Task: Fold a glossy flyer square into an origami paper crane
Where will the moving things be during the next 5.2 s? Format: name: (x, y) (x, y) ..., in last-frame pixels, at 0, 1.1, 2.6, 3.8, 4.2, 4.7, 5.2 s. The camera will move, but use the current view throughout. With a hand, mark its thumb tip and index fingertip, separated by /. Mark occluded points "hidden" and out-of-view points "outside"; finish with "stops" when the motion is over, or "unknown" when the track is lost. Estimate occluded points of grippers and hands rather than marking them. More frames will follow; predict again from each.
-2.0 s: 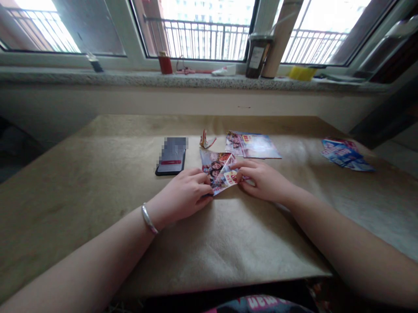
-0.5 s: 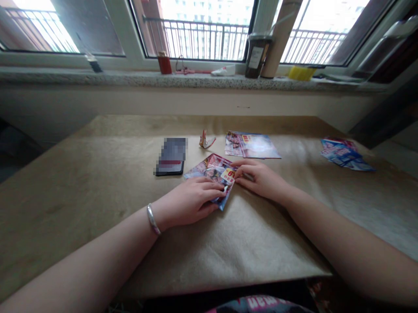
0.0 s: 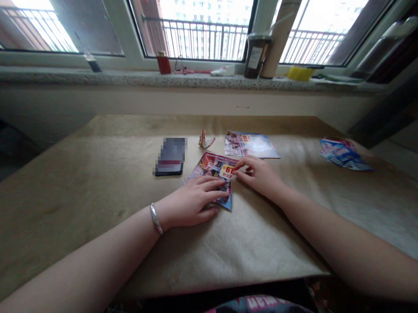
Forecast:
partly folded glossy flyer square: (216, 177) (225, 172) (221, 174) (222, 176) (221, 181) stops
left hand: (216, 210)/(229, 195) (214, 203)/(223, 185) (213, 192)/(217, 187) (209, 197)/(225, 166) (211, 199)/(224, 163) (215, 190)/(222, 161) (220, 186)/(221, 174)
right hand: (235, 172)/(236, 172) (244, 166)/(242, 155) (239, 174)/(237, 173) (232, 179)/(227, 174) (232, 183)/(228, 183) (231, 179)/(228, 180) (228, 186)/(223, 181)

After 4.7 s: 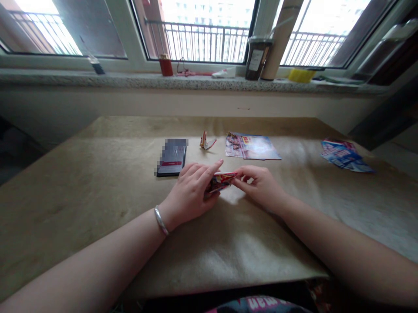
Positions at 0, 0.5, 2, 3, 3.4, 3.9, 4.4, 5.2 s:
partly folded glossy flyer square: (221, 181) (220, 181) (222, 170) (228, 177) (227, 179) (224, 179) (222, 179) (221, 180)
left hand: (216, 192)/(223, 163) (221, 187)/(221, 176) (220, 188)/(223, 184) (217, 184)/(220, 183) (219, 186)/(221, 184) (221, 189)/(219, 189) (220, 190)/(218, 192) (218, 191)/(214, 193)
right hand: (232, 181)/(229, 182) (228, 188)/(224, 183) (239, 182)/(235, 179) (236, 186)/(233, 183) (233, 186)/(231, 186) (229, 189)/(227, 190) (227, 191)/(224, 191) (226, 192)/(224, 193)

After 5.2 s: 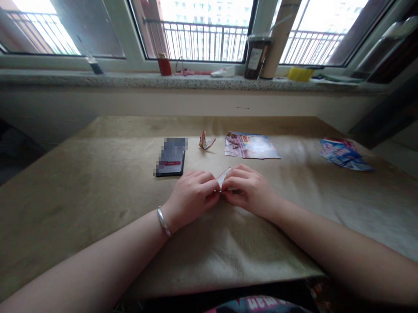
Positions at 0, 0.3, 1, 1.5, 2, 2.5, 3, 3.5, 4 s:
partly folded glossy flyer square: (221, 180) (221, 180) (222, 181) (224, 180) (225, 179) (225, 175) (222, 173) (224, 171) (220, 173)
left hand: (218, 191)/(215, 193) (219, 192)/(215, 194) (218, 191)/(213, 195) (217, 189)/(212, 194) (217, 188)/(213, 189) (207, 175)/(212, 177) (206, 178)/(214, 180) (210, 181)/(216, 173) (212, 182)/(211, 180)
right hand: (226, 191)/(224, 192) (225, 193)/(225, 193) (229, 189)/(228, 191) (234, 187)/(233, 189) (235, 185)/(235, 187) (238, 182)/(236, 180) (240, 176)/(233, 163) (238, 180)/(234, 180) (238, 187)/(234, 188)

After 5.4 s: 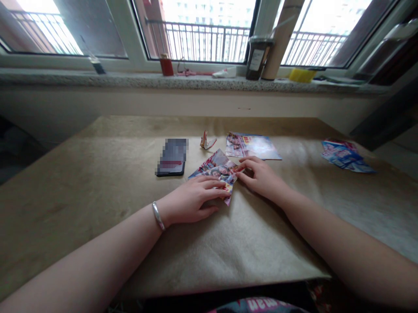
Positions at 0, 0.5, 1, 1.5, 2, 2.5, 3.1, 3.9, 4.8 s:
partly folded glossy flyer square: (217, 173) (218, 173) (219, 172) (219, 173) (219, 172) (219, 173) (220, 175) (221, 176) (220, 185)
left hand: (216, 209)/(232, 196) (216, 209)/(232, 198) (217, 209)/(232, 196) (218, 210)/(230, 193) (216, 210)/(231, 193) (216, 210)/(231, 194) (217, 210)/(233, 197) (220, 207)/(228, 188) (219, 198)/(222, 161)
right hand: (237, 173)/(238, 173) (238, 170)/(239, 170) (241, 169)/(242, 170) (240, 170)/(240, 161) (240, 168)/(248, 175) (237, 175)/(239, 175) (236, 173)/(240, 176) (237, 176)/(234, 174) (233, 183)/(230, 184)

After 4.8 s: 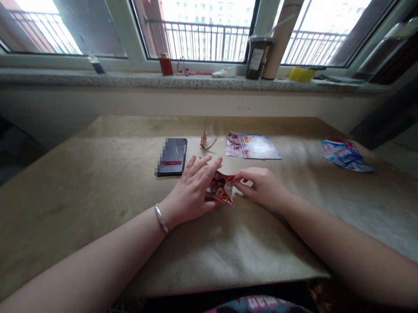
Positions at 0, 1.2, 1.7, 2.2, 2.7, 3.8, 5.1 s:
partly folded glossy flyer square: (221, 185) (221, 184) (220, 175) stops
left hand: (220, 199)/(223, 162) (221, 189)/(219, 187) (218, 184)/(219, 181) (216, 182)/(216, 178) (216, 182)/(214, 182) (217, 186)/(217, 186) (219, 189)/(218, 193)
right hand: (234, 184)/(231, 185) (229, 190)/(226, 186) (237, 185)/(232, 184) (237, 182)/(234, 180) (237, 183)/(234, 182) (235, 185)/(233, 187) (228, 189)/(225, 191)

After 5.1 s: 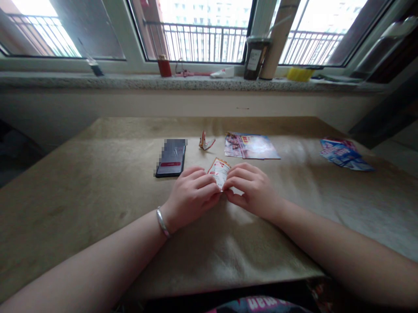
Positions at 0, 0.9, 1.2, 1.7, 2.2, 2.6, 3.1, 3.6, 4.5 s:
partly folded glossy flyer square: (219, 175) (220, 176) (220, 175) (220, 175) (221, 176) (222, 177) (228, 168) (225, 170) (219, 176)
left hand: (219, 191)/(218, 194) (219, 191)/(217, 194) (219, 191)/(215, 194) (219, 190)/(215, 192) (220, 190)/(215, 193) (220, 190)/(215, 189) (210, 179)/(214, 176) (205, 174)/(210, 172) (200, 177)/(204, 173)
right hand: (227, 190)/(224, 192) (227, 190)/(227, 192) (228, 189)/(227, 190) (228, 186)/(229, 187) (231, 186)/(230, 188) (234, 184)/(234, 186) (242, 175)/(242, 177) (241, 177)/(239, 178) (240, 176)/(236, 174)

